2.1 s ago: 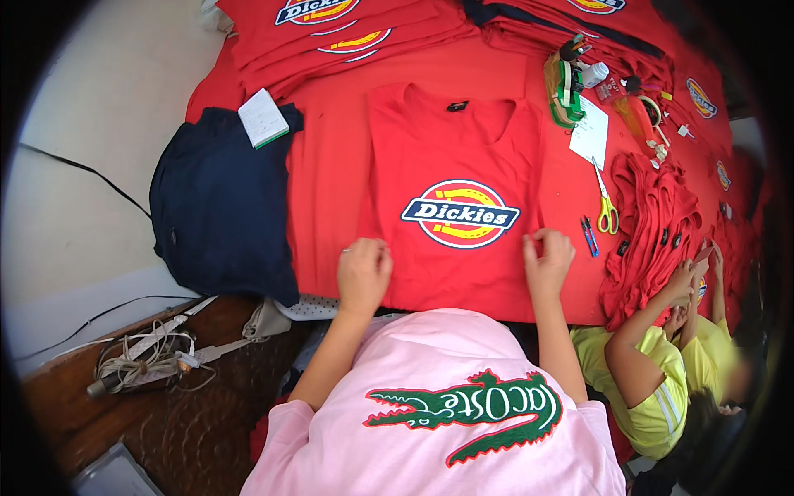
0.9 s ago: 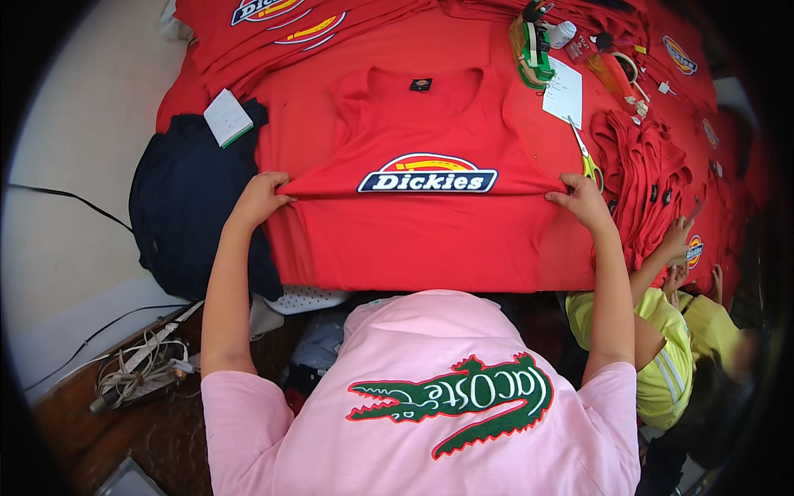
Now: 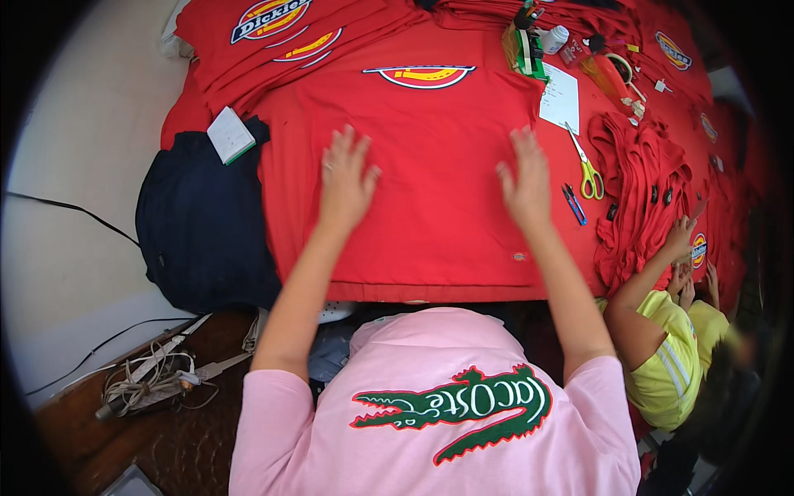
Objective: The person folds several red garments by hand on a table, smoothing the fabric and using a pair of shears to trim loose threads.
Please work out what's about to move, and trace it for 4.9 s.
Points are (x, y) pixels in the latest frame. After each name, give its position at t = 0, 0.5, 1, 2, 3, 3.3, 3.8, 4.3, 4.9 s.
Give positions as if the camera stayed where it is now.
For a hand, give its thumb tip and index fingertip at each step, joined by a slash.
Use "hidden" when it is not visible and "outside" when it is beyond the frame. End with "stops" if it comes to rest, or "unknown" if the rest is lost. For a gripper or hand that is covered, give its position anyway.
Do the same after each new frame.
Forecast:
red Dickies tank top: (419, 174) (420, 174) (421, 178) (411, 180) (422, 190) (422, 184) (428, 234) stops
left hand: (369, 169)/(359, 137) (340, 215)/(310, 187) unknown
right hand: (500, 167)/(516, 134) (449, 224)/(467, 184) (506, 195)/(538, 169) (499, 228)/(521, 193) (557, 222)/(563, 209) (527, 250)/(539, 245) (540, 337)/(539, 334) (524, 250)/(537, 244) (529, 278)/(535, 267)

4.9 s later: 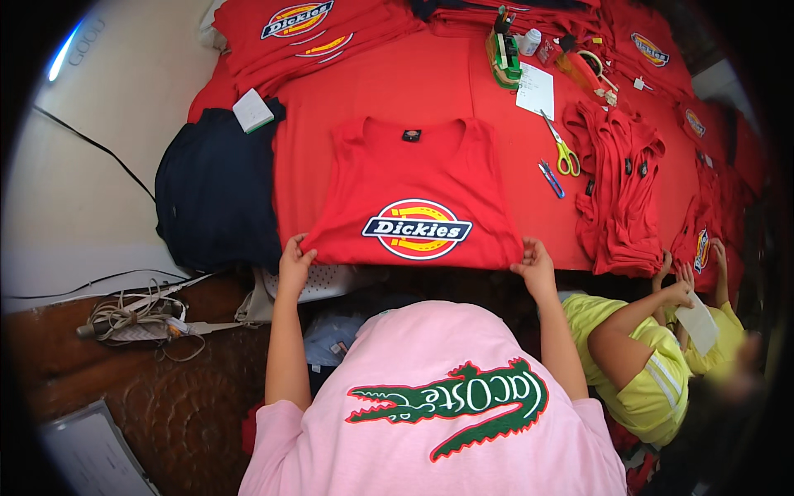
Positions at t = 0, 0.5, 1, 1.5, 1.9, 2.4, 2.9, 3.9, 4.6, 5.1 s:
red Dickies tank top: (414, 208) (395, 3) (411, 171) (397, 47) (409, 174) (411, 170) (410, 163) (415, 157) (417, 157) (412, 150)
left hand: (313, 245)/(309, 233) (157, 138)/(149, 123) (240, 115)/(257, 111) (224, 99)/(227, 94) (303, 227)/(298, 211) (328, 192)/(324, 183) (365, 122)/(352, 96) (351, 122)/(347, 112) (461, 103)/(466, 107) (457, 103)/(461, 108)
right hand: (513, 257)/(519, 247) (625, 120)/(640, 122) (568, 107)/(556, 84) (579, 122)/(575, 103) (515, 237)/(517, 229) (508, 188)/(511, 178) (465, 126)/(470, 103) (513, 117)/(512, 109) (482, 125)/(486, 117) (513, 148)/(519, 137)

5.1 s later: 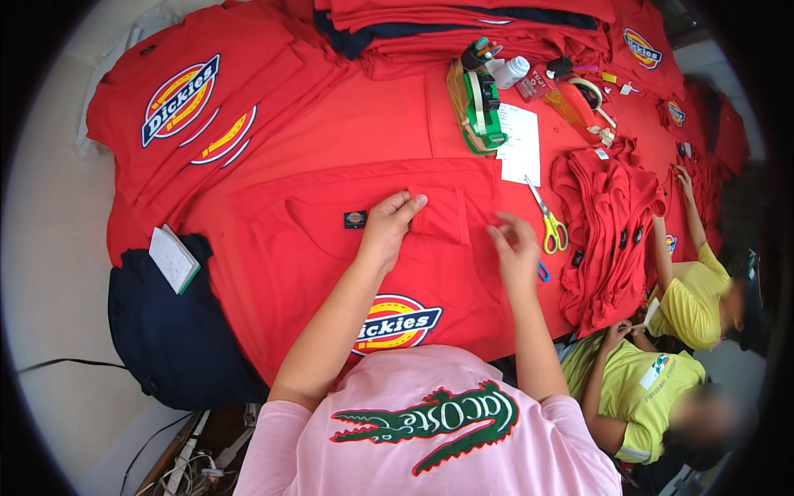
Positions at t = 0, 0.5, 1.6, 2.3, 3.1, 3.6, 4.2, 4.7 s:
blue thread snips: (542, 272) (499, 263) (450, 259) (451, 264) (491, 244) (530, 250) (535, 264) (535, 264)
left hand: (423, 198)/(429, 199) (429, 231)/(421, 237) (426, 244)/(424, 244) (421, 241)/(412, 235) (435, 224)/(430, 225) (288, 240)/(290, 232) (264, 213)/(264, 193) (260, 232)/(256, 215)
right hand: (494, 233)/(500, 215) (518, 233)/(511, 232) (440, 258)/(444, 246) (443, 263)/(451, 247) (480, 242)/(491, 228) (523, 242)/(536, 233) (478, 182)/(462, 185) (475, 212)/(476, 200)

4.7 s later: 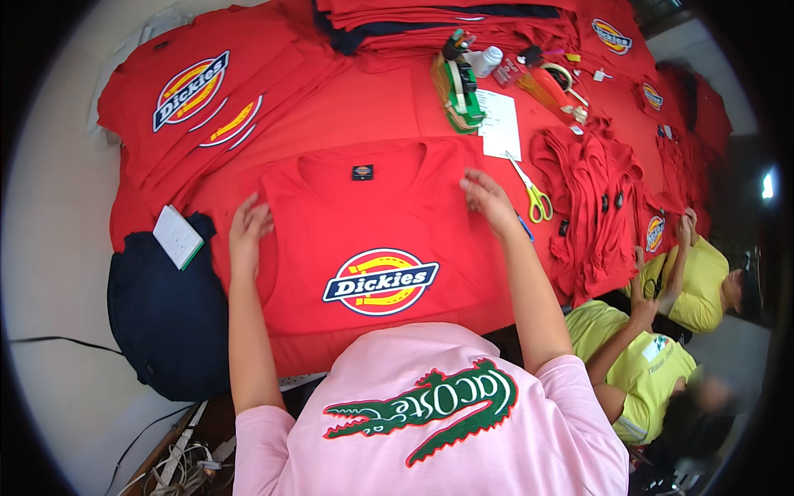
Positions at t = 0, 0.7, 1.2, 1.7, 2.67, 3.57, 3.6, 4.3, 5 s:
red Dickies tank top: (375, 238) (372, 244) (367, 247) (363, 228) (356, 237) (287, 296) (218, 248) (176, 74) (181, 90)
left hand: (261, 212)/(257, 198) (266, 309)/(263, 309) (365, 290)/(345, 259) (307, 183)/(283, 157) (283, 303)/(254, 298) (102, 283)/(124, 298) (74, 288)/(93, 296) (176, 159)/(150, 138) (187, 177)/(170, 148)
right hand: (462, 186)/(461, 178) (491, 277)/(500, 272) (437, 260)/(441, 228) (434, 159)/(438, 129) (477, 252)/(498, 230) (476, 50)/(457, 35) (446, 9)/outside (284, 56)/(259, 35) (309, 72)/(278, 56)

